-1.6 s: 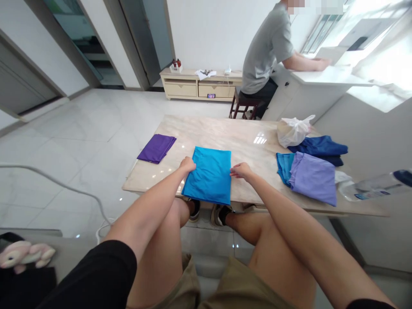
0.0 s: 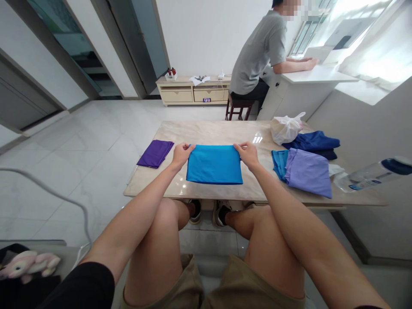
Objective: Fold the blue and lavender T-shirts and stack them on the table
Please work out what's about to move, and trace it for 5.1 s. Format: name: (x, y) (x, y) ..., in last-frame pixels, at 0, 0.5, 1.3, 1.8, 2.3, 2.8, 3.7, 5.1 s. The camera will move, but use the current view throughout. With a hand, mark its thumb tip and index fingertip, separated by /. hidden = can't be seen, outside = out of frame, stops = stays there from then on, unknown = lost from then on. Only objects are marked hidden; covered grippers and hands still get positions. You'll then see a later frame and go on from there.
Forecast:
bright blue T-shirt: (214, 164) (213, 174) (197, 172) (137, 166) (153, 155) stops
left hand: (195, 146)/(190, 151) (204, 168)/(197, 170) (195, 162)/(189, 160) (126, 151)/(121, 153) (150, 165)/(142, 162) (196, 202)/(197, 204) (197, 205)/(197, 207) (191, 205)/(192, 207)
right hand: (233, 145)/(237, 148) (226, 172)/(233, 172) (217, 160)/(218, 161) (219, 166)/(219, 168) (222, 170)/(222, 173) (223, 174)/(227, 173) (220, 202)/(219, 204) (223, 202)/(222, 205)

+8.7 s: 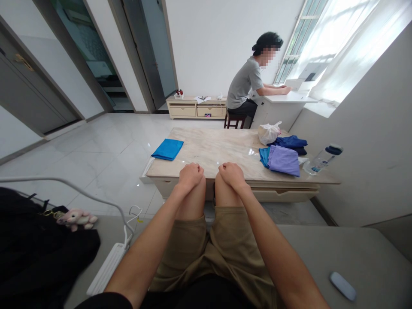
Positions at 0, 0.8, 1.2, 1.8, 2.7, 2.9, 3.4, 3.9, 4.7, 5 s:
lavender printed T-shirt: (283, 160) (283, 160) (283, 160) (283, 160) (283, 160) (285, 158) (264, 135) (201, 145) (222, 151) (222, 156)
left hand: (199, 167)/(199, 172) (199, 167)/(199, 172) (199, 167)/(199, 172) (200, 167)/(199, 172) (204, 169)/(201, 172) (204, 168)/(200, 171) (205, 157)/(202, 160) (215, 133)/(213, 135) (219, 165)/(219, 165) (212, 163)/(209, 161)
right hand: (222, 166)/(221, 171) (223, 166)/(222, 171) (223, 166)/(222, 171) (224, 166)/(224, 170) (270, 156)/(276, 154) (273, 154)/(274, 156) (270, 114)/(270, 115) (214, 122)/(215, 129) (224, 123)/(221, 127) (237, 124)/(238, 129)

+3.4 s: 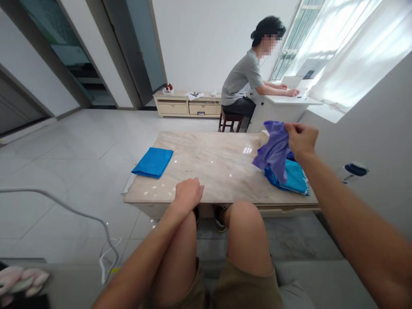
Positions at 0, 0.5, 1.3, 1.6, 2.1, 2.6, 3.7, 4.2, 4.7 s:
lavender printed T-shirt: (274, 151) (195, 165) (222, 172) (222, 177) (217, 169) (218, 174) (218, 179) (216, 177) (214, 182)
left hand: (202, 186)/(197, 186) (213, 149)/(210, 150) (218, 188)/(218, 186) (209, 184)/(205, 181) (199, 172)/(199, 171) (203, 155)/(205, 155) (212, 170)/(208, 170) (206, 158)/(210, 156) (208, 183)/(200, 181)
right hand: (285, 127)/(284, 127) (213, 137)/(213, 144) (226, 140)/(222, 143) (243, 139)/(241, 144) (234, 176)/(238, 176) (213, 179)/(214, 166) (218, 159)/(214, 159) (212, 172)/(213, 170) (226, 166)/(220, 168)

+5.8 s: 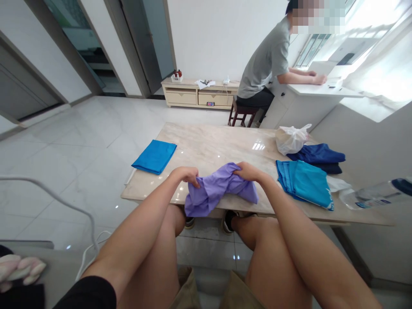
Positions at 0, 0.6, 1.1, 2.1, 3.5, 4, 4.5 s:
lavender printed T-shirt: (219, 187) (213, 158) (231, 166) (215, 158) (216, 189) (216, 189) (214, 192)
left hand: (199, 185)/(195, 183) (213, 169)/(213, 154) (211, 179)/(211, 175) (220, 174)/(219, 159) (210, 179)/(212, 172) (204, 188)/(208, 181) (202, 181)/(201, 175)
right hand: (233, 172)/(232, 174) (234, 164)/(230, 166) unknown

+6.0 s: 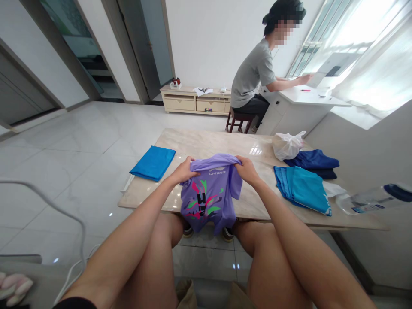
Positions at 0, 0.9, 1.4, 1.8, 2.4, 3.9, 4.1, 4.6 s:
lavender printed T-shirt: (210, 192) (218, 197) (218, 201) (219, 206) (217, 188) outside (196, 246) (211, 184)
left hand: (199, 175)/(196, 163) (186, 180)/(186, 177) (188, 187)/(188, 183) (190, 190)/(187, 186) (102, 171)/(101, 184) (18, 220)/(1, 239) (97, 212)/(94, 216) (191, 179)/(189, 168)
right hand: (236, 165)/(228, 163) (246, 165)/(243, 163) (231, 189)/(238, 187) (237, 186)/(241, 189) (327, 187)/(320, 188) outside (337, 195)/(317, 198) (235, 168)/(238, 159)

